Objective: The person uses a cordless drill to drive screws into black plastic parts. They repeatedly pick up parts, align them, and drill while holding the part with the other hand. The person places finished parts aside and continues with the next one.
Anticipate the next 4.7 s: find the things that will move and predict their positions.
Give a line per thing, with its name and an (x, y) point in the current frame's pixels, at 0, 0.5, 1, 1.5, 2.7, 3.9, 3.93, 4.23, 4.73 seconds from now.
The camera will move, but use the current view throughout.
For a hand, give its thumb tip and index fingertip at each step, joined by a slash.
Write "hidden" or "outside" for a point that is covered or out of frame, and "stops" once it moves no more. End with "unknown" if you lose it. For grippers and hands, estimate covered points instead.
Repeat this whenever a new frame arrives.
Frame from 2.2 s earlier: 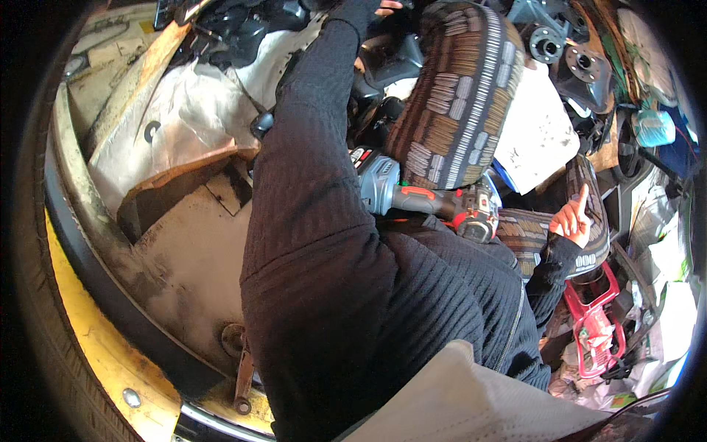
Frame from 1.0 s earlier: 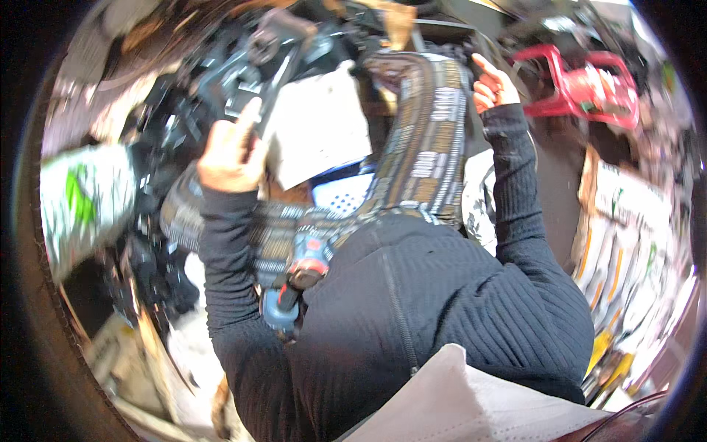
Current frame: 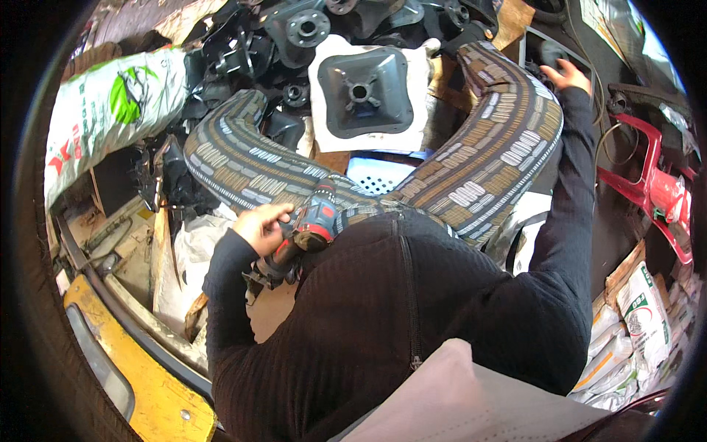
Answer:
blue and red cordless drill: (309, 227) (311, 225) (294, 220) (289, 169) (286, 168) (283, 98) (285, 96) (285, 85) (289, 90)
black plastic square horn: (365, 92) (365, 92) (365, 92) (365, 92) (365, 92) (363, 86) (363, 86) (365, 80) (368, 76)
round black flange with holes: (553, 55) (366, 81) (369, 81) (363, 84) (363, 84) (359, 94) stops
left hand: (286, 224)/(295, 195) (325, 250)/(292, 199) (309, 240)/(289, 200) (304, 205)/(298, 181) (302, 204)/(296, 177) (291, 125)/(286, 94) (288, 125)/(285, 95) (284, 114)/(290, 91) (287, 116)/(291, 90)
right hand: (540, 70)/(557, 60) (376, 108)/(371, 82) (382, 105)/(373, 80) (408, 99)/(389, 82) (384, 108)/(370, 99) (377, 95)/(380, 98) (377, 96)/(379, 100) (375, 96)/(377, 99) (370, 102)/(375, 106)

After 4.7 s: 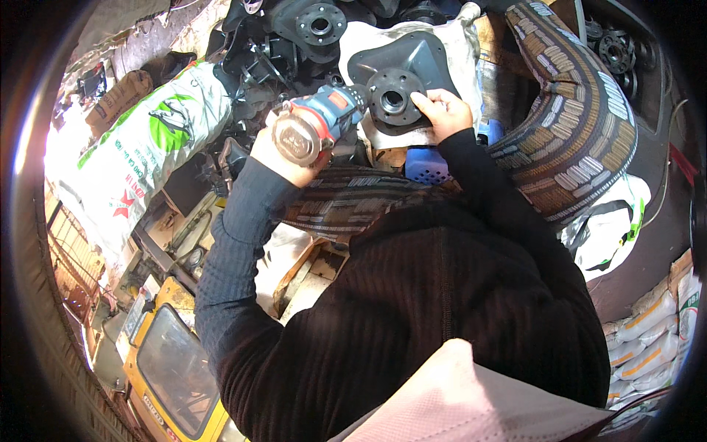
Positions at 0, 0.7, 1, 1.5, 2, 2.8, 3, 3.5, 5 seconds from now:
blue and red cordless drill: (317, 122) (323, 165) (352, 190) (353, 194) (331, 145) (345, 124) (343, 121) (356, 186) (353, 159)
black plastic square horn: (400, 80) (401, 97) (401, 97) (401, 97) (404, 80) stops
handful of silver screws: hidden (458, 109) (448, 122) (444, 127) hidden hidden hidden (457, 120) hidden
left hand: (324, 149)/(320, 120) (350, 186)/(340, 157) (372, 209)/(369, 186) (376, 211)/(368, 173) (350, 167)/(337, 131) (350, 149)/(356, 106) (351, 141)/(352, 97) (378, 205)/(374, 172) (366, 171)/(370, 147)
right hand: (413, 99)/(420, 99) (451, 89)/(440, 75) (444, 102)/(439, 94) (438, 106)/(432, 100) (444, 98)/(434, 94) (416, 111)/(419, 107) (416, 109)/(417, 106) (452, 101)/(437, 85) (409, 117)/(409, 113)

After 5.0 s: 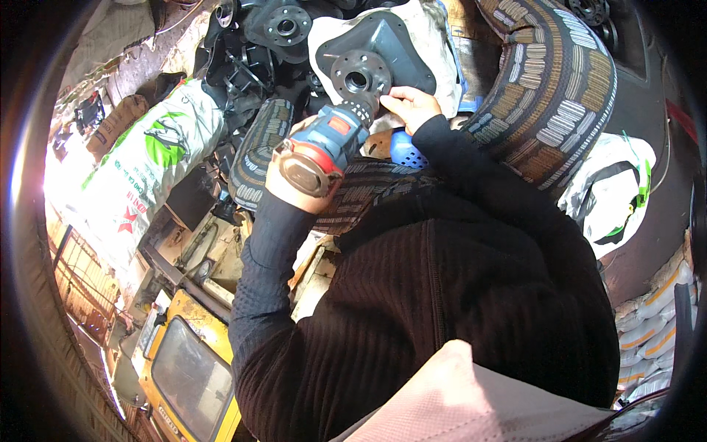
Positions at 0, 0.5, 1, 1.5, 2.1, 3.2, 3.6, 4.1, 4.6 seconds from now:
blue and red cordless drill: (324, 146) (338, 150) (343, 180) (349, 189) (315, 186) (308, 156) (310, 156) (321, 150) (385, 205)
round black flange with holes: (359, 77) (359, 82) (357, 80) (357, 80) (357, 80) (363, 74) (362, 80) (362, 78) (333, 74)
handful of silver screws: hidden hidden (429, 105) (406, 118) (374, 118) hidden hidden hidden hidden
left hand: (339, 156)/(340, 132) (347, 173)/(344, 128) (368, 209)/(358, 176) (368, 215)/(356, 192) (339, 218)/(321, 196) (324, 176)/(310, 152) (318, 178)/(316, 141) (330, 172)/(316, 136) (375, 243)/(351, 200)
right hand: (383, 101)/(384, 97) (382, 104)/(385, 106) (430, 73)/(403, 74) (403, 87)/(373, 84) (383, 110)/(372, 106) (388, 89)/(392, 93) (388, 93)/(391, 104) (387, 92)/(394, 106) (366, 57)/(381, 65)

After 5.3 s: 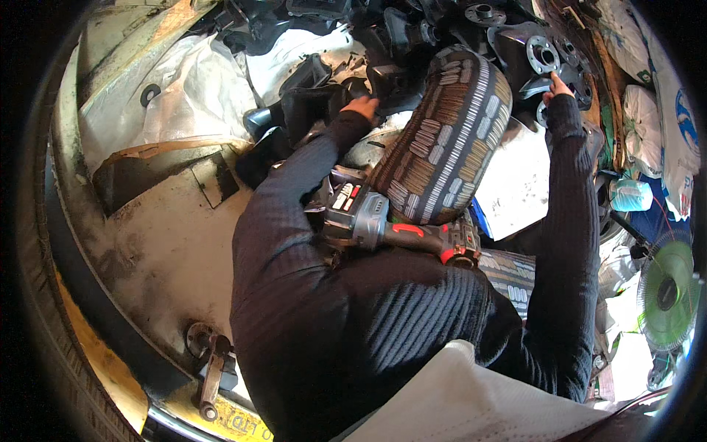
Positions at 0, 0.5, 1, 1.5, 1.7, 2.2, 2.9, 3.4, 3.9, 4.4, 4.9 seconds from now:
black plastic square horn: (519, 57) (539, 75) stops
round black flange with holes: (542, 55) (568, 96) stops
black plastic square horn: (362, 86) (349, 65) (522, 40) (526, 180) (530, 188) (524, 177) (530, 183) stops
left hand: (378, 120)/(377, 102) (382, 82)/(379, 76) (489, 27)/(481, 15) (512, 179)/(519, 170) (513, 182)/(529, 175) (523, 167)/(525, 146) (500, 202)/(506, 199) (487, 193)/(488, 190) (485, 189)/(486, 187) stops
right hand: (551, 71)/(549, 79) (583, 151)/(577, 140) (551, 295)/(550, 293) (536, 267)/(536, 271) (542, 277)/(543, 280) (537, 181)/(536, 176) (551, 296)/(548, 290) (470, 240)/(480, 244) (471, 238)/(476, 241) (475, 246)/(475, 244) (481, 251)/(478, 249)

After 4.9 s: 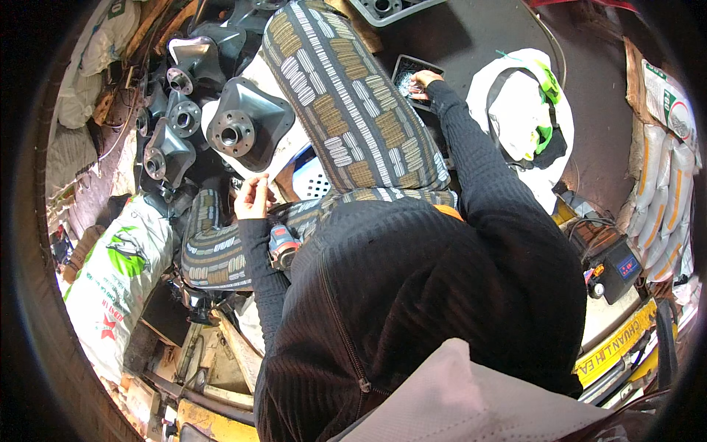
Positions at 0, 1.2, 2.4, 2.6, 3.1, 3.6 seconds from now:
handful of silver screws: (414, 87) (308, 74) hidden hidden hidden hidden
left hand: (263, 182)/(265, 176) (264, 125)/(258, 111) (214, 140)/(211, 136) (223, 137)/(218, 133) (214, 145)/(211, 139) (212, 142)/(217, 137)
right hand: (413, 75)/(411, 78) (300, 35)/(303, 51) (270, 106)/(273, 107) (257, 116)/(267, 113) (240, 121)/(247, 123) (238, 123)/(245, 122)

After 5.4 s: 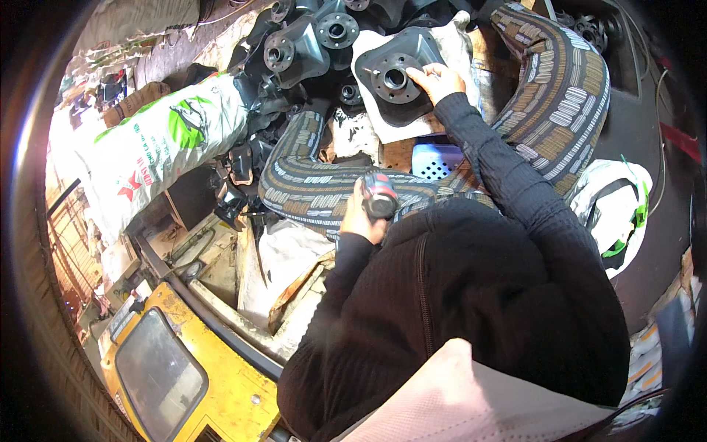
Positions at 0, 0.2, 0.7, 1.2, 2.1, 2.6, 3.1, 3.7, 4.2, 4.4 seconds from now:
blue and red cordless drill: (378, 197) (309, 154) (311, 98) (314, 86) (320, 88) (359, 150) (350, 148) (340, 161) (354, 168) (357, 171)
handful of silver screws: (435, 75) (434, 73) (434, 75) (433, 76) (442, 95) (447, 107) (439, 111) (432, 127) (437, 122) (438, 123)
left hand: (376, 224)/(356, 193) (337, 178)/(327, 163) (336, 123)/(322, 111) (331, 121)/(321, 101) (337, 119)/(324, 106) (379, 183)/(368, 154) (371, 173)/(365, 150) (358, 185)/(352, 167) (375, 193)/(364, 169) (374, 192)/(368, 170)
right hand: (408, 73)/(421, 77) (409, 71)/(422, 76) (408, 72)/(421, 78) (408, 73)/(420, 79) (414, 69)/(423, 77) (443, 82)/(428, 77) (435, 84)/(411, 86) (418, 107)/(407, 107) (429, 96)/(420, 99) (428, 96)/(416, 101)

